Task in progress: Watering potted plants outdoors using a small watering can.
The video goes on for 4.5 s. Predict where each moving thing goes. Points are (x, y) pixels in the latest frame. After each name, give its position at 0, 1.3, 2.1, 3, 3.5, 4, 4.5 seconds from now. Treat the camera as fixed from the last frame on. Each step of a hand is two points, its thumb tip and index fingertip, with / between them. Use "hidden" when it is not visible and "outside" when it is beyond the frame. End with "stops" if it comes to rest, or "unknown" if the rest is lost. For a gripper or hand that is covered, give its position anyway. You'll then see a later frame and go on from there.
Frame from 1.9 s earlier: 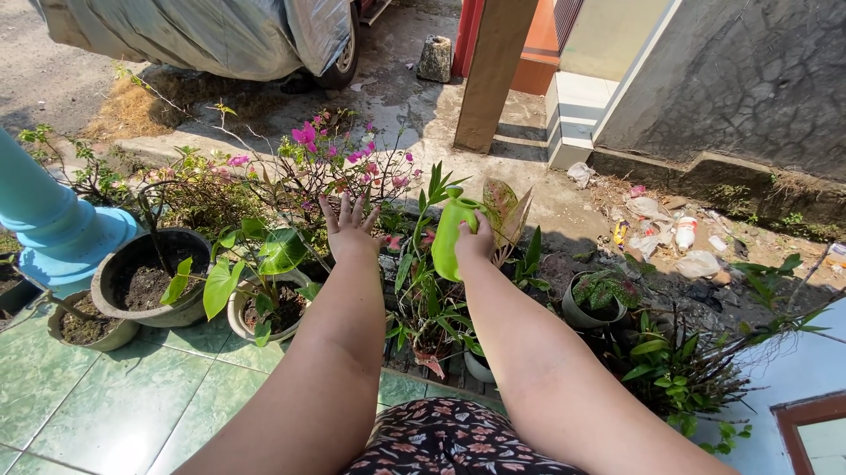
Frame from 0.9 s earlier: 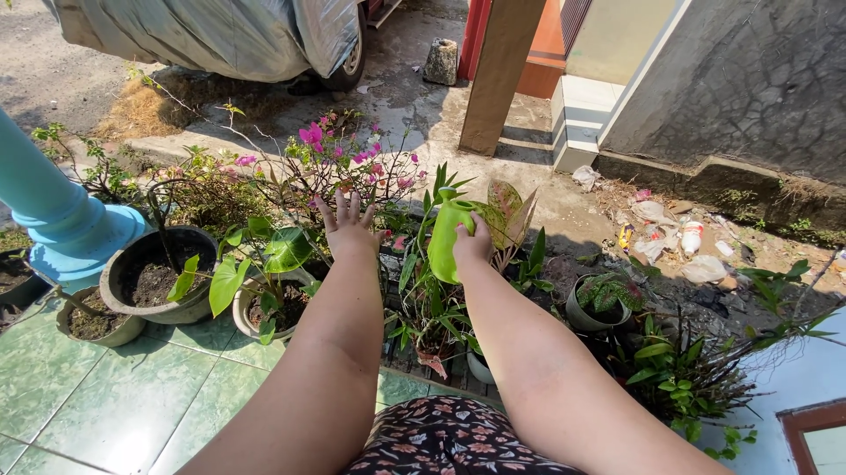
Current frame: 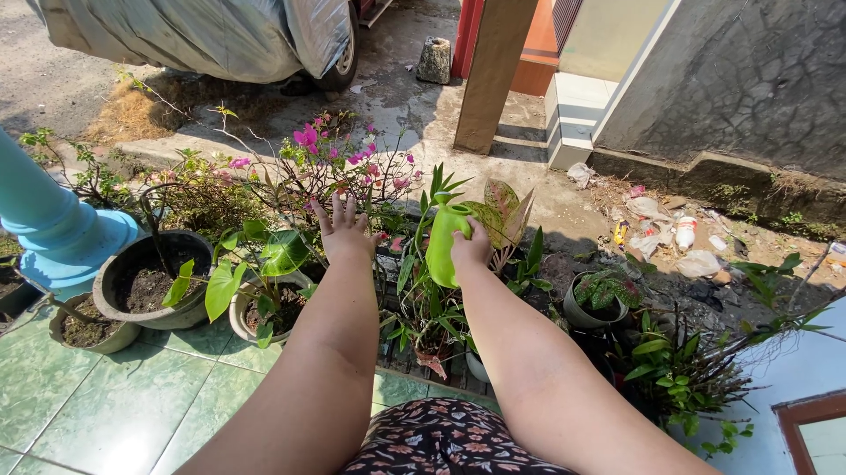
small green watering can: (447, 245) (452, 247) (453, 255) (447, 256) (450, 257) (456, 257) (458, 259)
left hand: (379, 236)/(365, 211) (375, 234)/(362, 208) (364, 261)/(352, 233) (361, 252)/(348, 227) (361, 249)/(349, 226) (369, 246)/(354, 223) (373, 244)/(359, 222)
right hand: (456, 231)/(467, 217) (464, 234)/(474, 220) (463, 243)/(475, 228) (457, 243)/(469, 228) (459, 242)/(471, 227) (465, 244)/(478, 229) (467, 246)/(480, 232)

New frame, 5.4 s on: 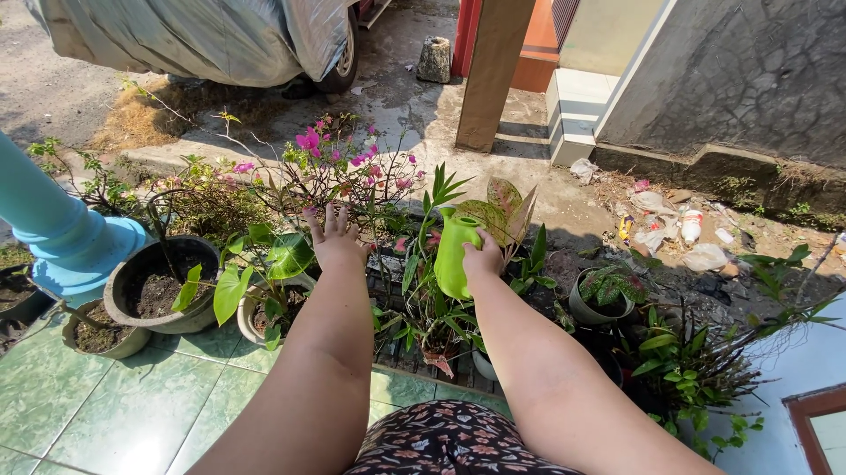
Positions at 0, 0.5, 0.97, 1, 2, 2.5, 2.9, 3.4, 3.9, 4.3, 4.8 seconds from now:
small green watering can: (455, 256) (445, 252) (445, 250) (445, 250) (446, 256) (441, 261) (437, 255) (433, 248) (431, 253) stops
left hand: (369, 246)/(355, 224) (356, 242)/(343, 220) (353, 242)/(339, 222) (353, 243)/(340, 222) (354, 245)/(341, 223) (349, 248)/(335, 228) (344, 246)/(331, 224) (336, 242)/(323, 216) stops
right hand: (463, 243)/(478, 228) (454, 239)/(466, 224) (453, 236)/(464, 221) (453, 237)/(463, 222) (454, 243)/(466, 227) (449, 249)/(461, 233) (445, 243)/(457, 228) (441, 236)/(453, 219) (440, 240)/(450, 224) stops

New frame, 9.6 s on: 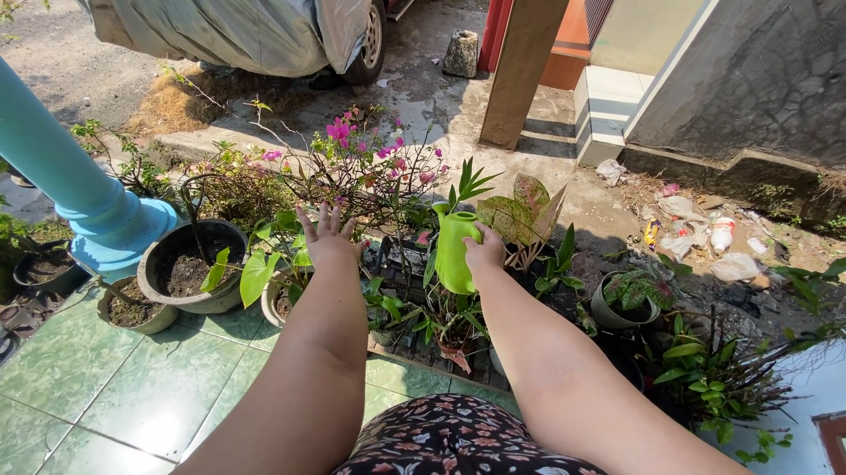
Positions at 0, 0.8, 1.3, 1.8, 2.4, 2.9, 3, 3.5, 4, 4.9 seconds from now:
small green watering can: (456, 252) (459, 253) (461, 253) (462, 253) (465, 258) (465, 253) (464, 250) (459, 239) (464, 230) (451, 238)
left hand: (364, 242)/(352, 218) (367, 246)/(357, 221) (369, 244)/(358, 220) (372, 244)/(361, 219) (370, 242)/(359, 219) (364, 237)/(351, 212) (361, 235)/(346, 209) (357, 226)/(343, 200) (357, 213)/(344, 187) (352, 223)/(338, 201)
right hand: (464, 238)/(475, 222) (469, 240)/(479, 224) (470, 240)/(479, 225) (473, 242)/(483, 226) (474, 246)/(485, 230) (474, 240)/(484, 224) (472, 237)/(482, 221) (467, 225)/(477, 208) (473, 216)/(482, 199) (459, 224)/(467, 208)

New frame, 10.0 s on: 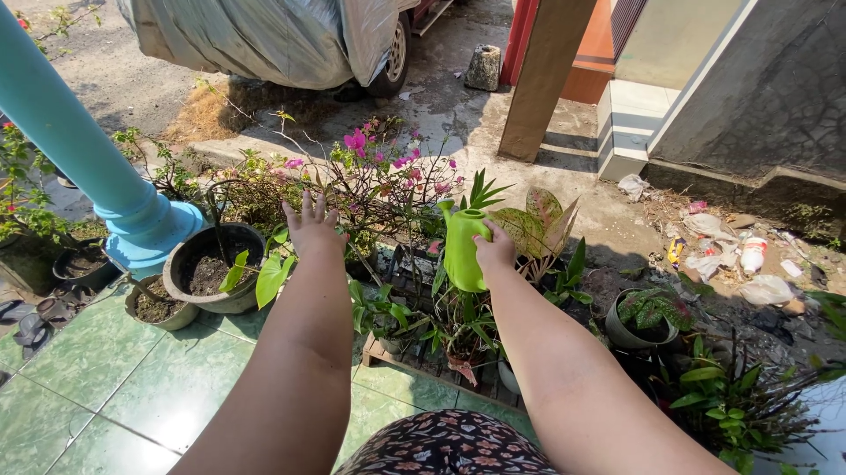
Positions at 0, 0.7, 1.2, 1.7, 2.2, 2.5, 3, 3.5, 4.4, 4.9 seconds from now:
small green watering can: (465, 249) (464, 244) (460, 245) (457, 246) (457, 247) (458, 244) (458, 247) (464, 257) (447, 249) (441, 247)
left hand: (347, 235)/(335, 208) (356, 228)/(343, 203) (350, 229)/(338, 205) (346, 228)/(335, 203) (348, 232)/(336, 208) (349, 229)/(337, 205) (350, 231)/(338, 207) (345, 234)/(334, 212) (335, 237)/(323, 214) (333, 238)/(319, 215)
right hand: (475, 236)/(483, 220) (473, 230)/(480, 213) (469, 233)/(476, 216) (466, 233)/(475, 215) (467, 235)/(475, 218) (468, 231)/(476, 214) (465, 233)/(471, 215) (473, 242)/(460, 233) (458, 232)/(444, 225) (457, 233)/(443, 222)

